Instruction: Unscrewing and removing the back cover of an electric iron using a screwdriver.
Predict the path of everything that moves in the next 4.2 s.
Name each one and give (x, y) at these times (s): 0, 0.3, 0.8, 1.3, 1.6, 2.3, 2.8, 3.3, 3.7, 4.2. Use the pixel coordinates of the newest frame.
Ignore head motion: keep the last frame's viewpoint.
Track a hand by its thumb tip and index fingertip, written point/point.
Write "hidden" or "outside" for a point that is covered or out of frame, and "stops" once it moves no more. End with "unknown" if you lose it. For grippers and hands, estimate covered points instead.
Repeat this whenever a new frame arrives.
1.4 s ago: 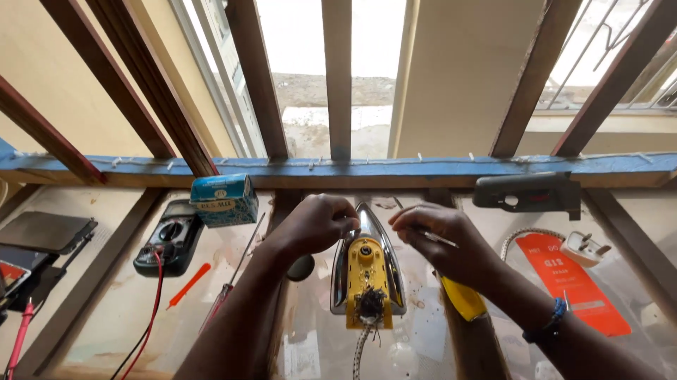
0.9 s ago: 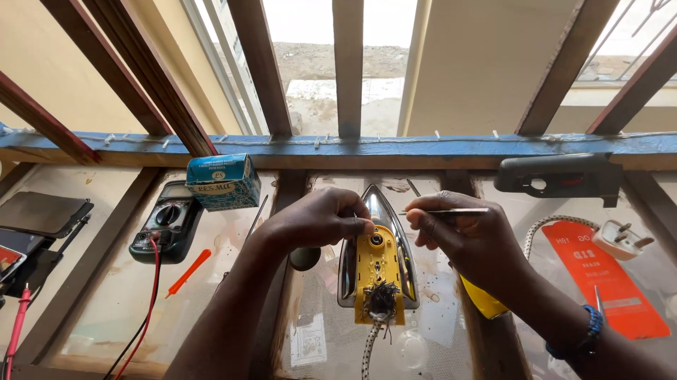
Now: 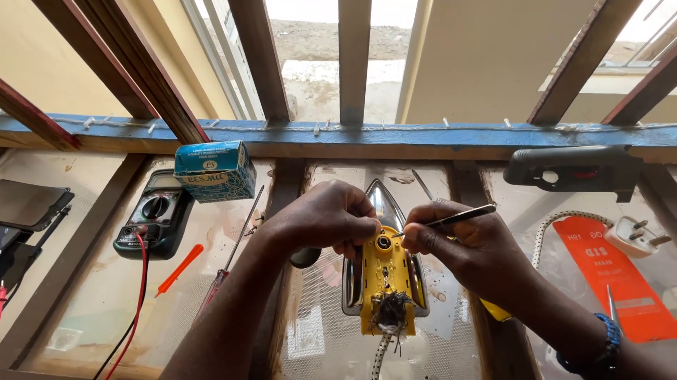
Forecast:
metal tweezers: (450, 220) (451, 210) (441, 205) (426, 234) (426, 242) stops
left hand: (373, 229)/(375, 234) (369, 231)/(373, 235) (367, 233)/(374, 233) (372, 236)/(380, 234) (371, 252)/(375, 249) (366, 270)/(371, 254) (365, 269)/(372, 253) (365, 271)/(370, 254) (362, 268)/(373, 254) (396, 222)/(395, 221)
right hand: (411, 232)/(405, 232) (420, 224)/(419, 230) (433, 225)/(442, 171) (427, 245)/(413, 220) (403, 281)/(402, 278) (417, 348)/(397, 344) (416, 352)/(400, 352) outside/(439, 374) (542, 200)/(539, 188) (627, 255)/(635, 221)

